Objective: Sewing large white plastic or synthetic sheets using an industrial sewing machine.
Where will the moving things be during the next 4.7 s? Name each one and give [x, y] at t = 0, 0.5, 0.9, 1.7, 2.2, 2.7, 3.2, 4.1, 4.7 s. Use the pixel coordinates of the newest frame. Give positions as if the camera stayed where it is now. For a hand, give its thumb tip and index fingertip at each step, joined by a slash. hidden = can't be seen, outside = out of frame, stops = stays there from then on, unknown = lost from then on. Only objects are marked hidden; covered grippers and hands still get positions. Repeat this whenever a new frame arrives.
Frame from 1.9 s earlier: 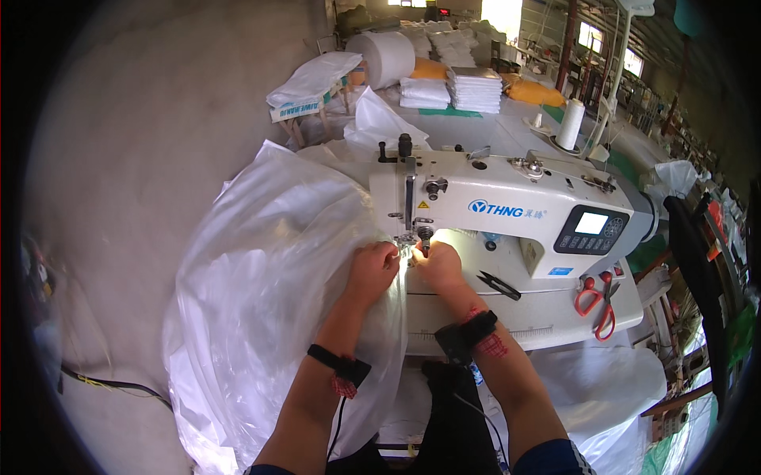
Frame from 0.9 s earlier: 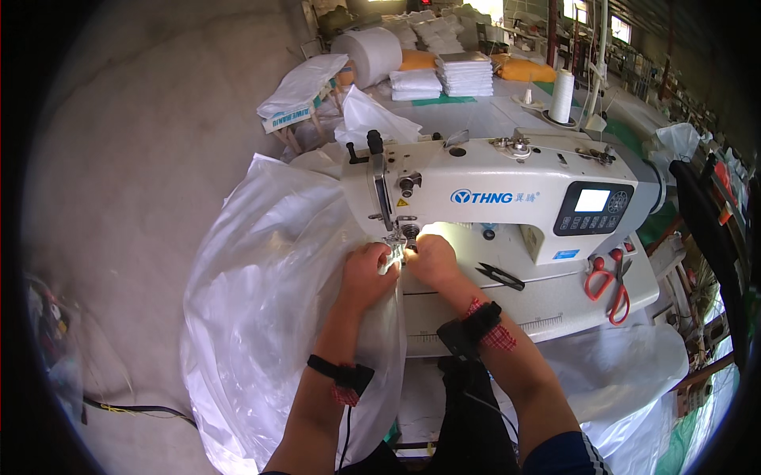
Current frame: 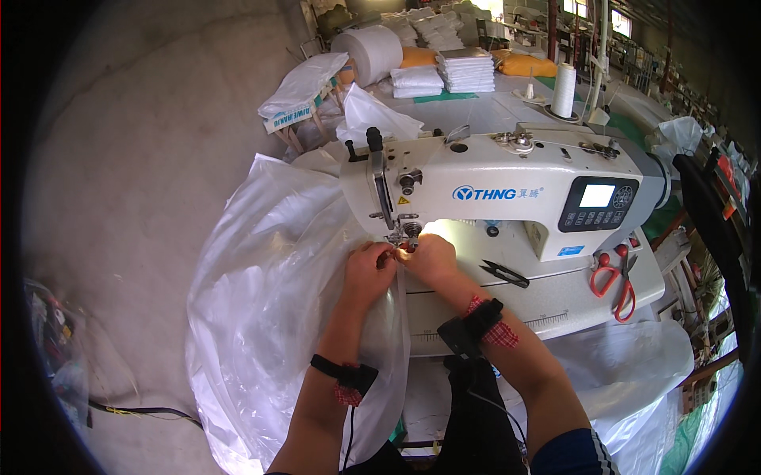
right hand: [396, 254]/[412, 254] [411, 250]/[417, 249] [414, 248]/[415, 250] [409, 253]/[406, 257] [419, 255]/[419, 253] [419, 252]/[419, 252] [415, 254]/[416, 249] stops

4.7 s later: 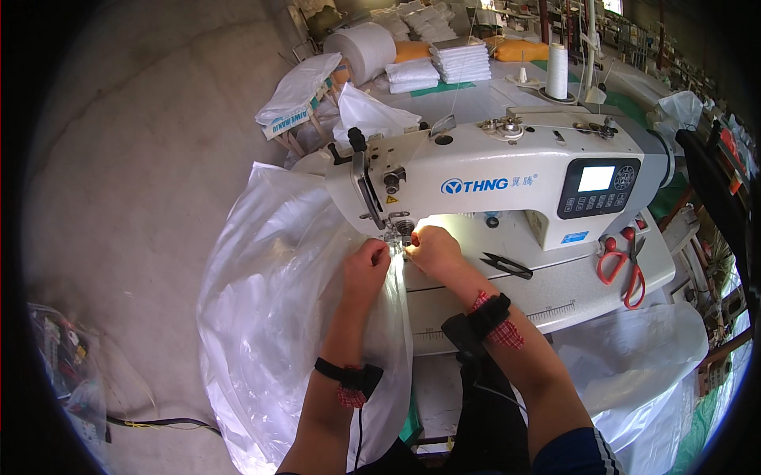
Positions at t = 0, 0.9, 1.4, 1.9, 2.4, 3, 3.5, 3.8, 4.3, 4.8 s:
left hand: [385, 250]/[383, 249] [394, 259]/[394, 256] [383, 254]/[380, 252] [385, 255]/[381, 251] [389, 249]/[385, 244] [402, 318]/[411, 290] [430, 394]/[431, 388] [393, 368]/[394, 365] [437, 370]/[439, 362] [429, 349]/[427, 344]
right hand: [412, 249]/[411, 249] [403, 258]/[401, 255] [420, 244]/[424, 245] [421, 239]/[426, 250] [405, 254]/[406, 246] [427, 319]/[428, 316] [445, 397]/[447, 395] [479, 361]/[480, 359] [446, 369]/[440, 351] [512, 263]/[512, 251]

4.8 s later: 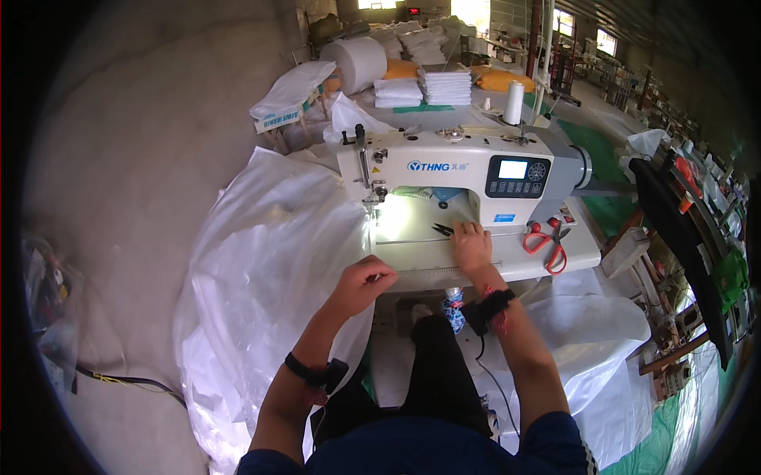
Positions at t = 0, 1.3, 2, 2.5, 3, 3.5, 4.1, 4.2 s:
black thread snips: [449, 232] [415, 309] [418, 308] [443, 265] [448, 244] stops
left hand: [390, 277]/[389, 275] [395, 305]/[398, 305] [398, 307]/[403, 306] [392, 291]/[396, 292] [389, 277]/[390, 276] [356, 251]/[351, 252] [359, 223]/[358, 220] [361, 222]/[360, 218]
right hand: [456, 235]/[456, 227] [421, 320]/[421, 301] [425, 318]/[426, 304] [442, 273]/[448, 264] [405, 281]/[401, 263] [463, 239]/[458, 238] [590, 161]/[594, 159] [594, 166]/[598, 163]

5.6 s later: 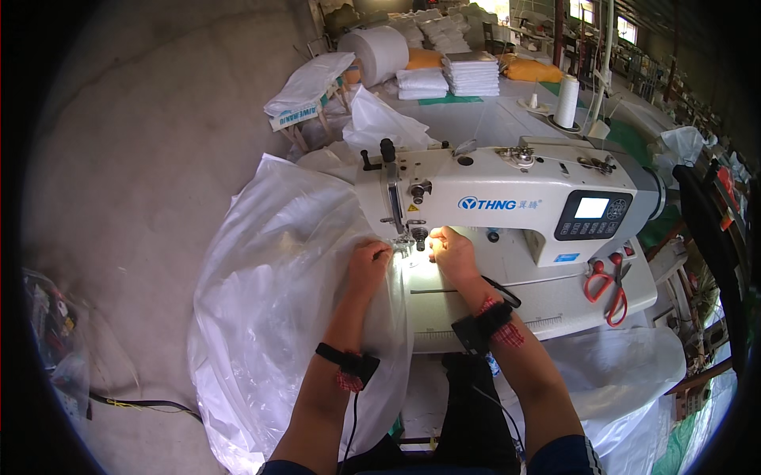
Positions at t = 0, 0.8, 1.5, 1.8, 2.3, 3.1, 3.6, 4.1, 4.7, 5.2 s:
left hand: [389, 253]/[387, 249] [390, 253]/[388, 249] [394, 254]/[392, 249] [388, 254]/[387, 250] [392, 253]/[392, 249] [399, 252]/[395, 248] [399, 251]/[398, 247] [386, 291]/[387, 278] [422, 318]/[413, 293] [409, 289]/[400, 268]
right hand: [436, 242]/[432, 239] [435, 240]/[432, 236] [433, 241]/[433, 238] [431, 241]/[432, 238] [432, 241]/[433, 238] [425, 246]/[428, 242] [416, 250]/[425, 249] [436, 400]/[440, 389] [403, 391]/[397, 389] [412, 395]/[406, 389]

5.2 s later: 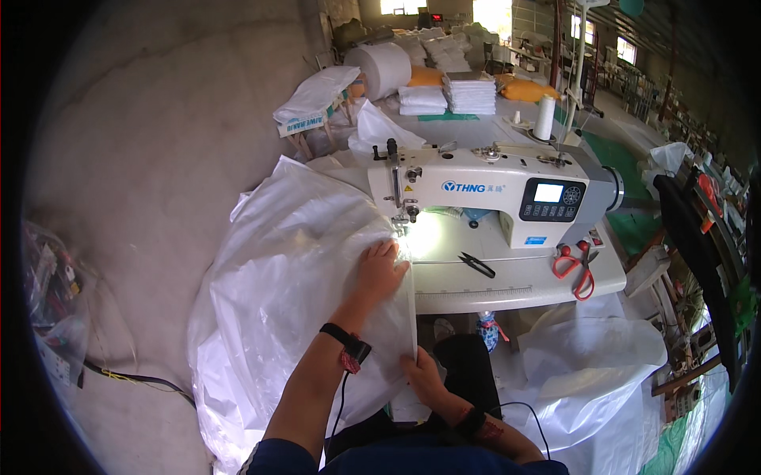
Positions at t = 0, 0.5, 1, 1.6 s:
left hand: [403, 264]/[397, 247] [395, 250]/[393, 233] [393, 259]/[388, 244] [357, 272]/[346, 253]
right hand: [403, 356]/[398, 352] [398, 348]/[394, 344] [380, 374]/[377, 374] [359, 387]/[355, 381]

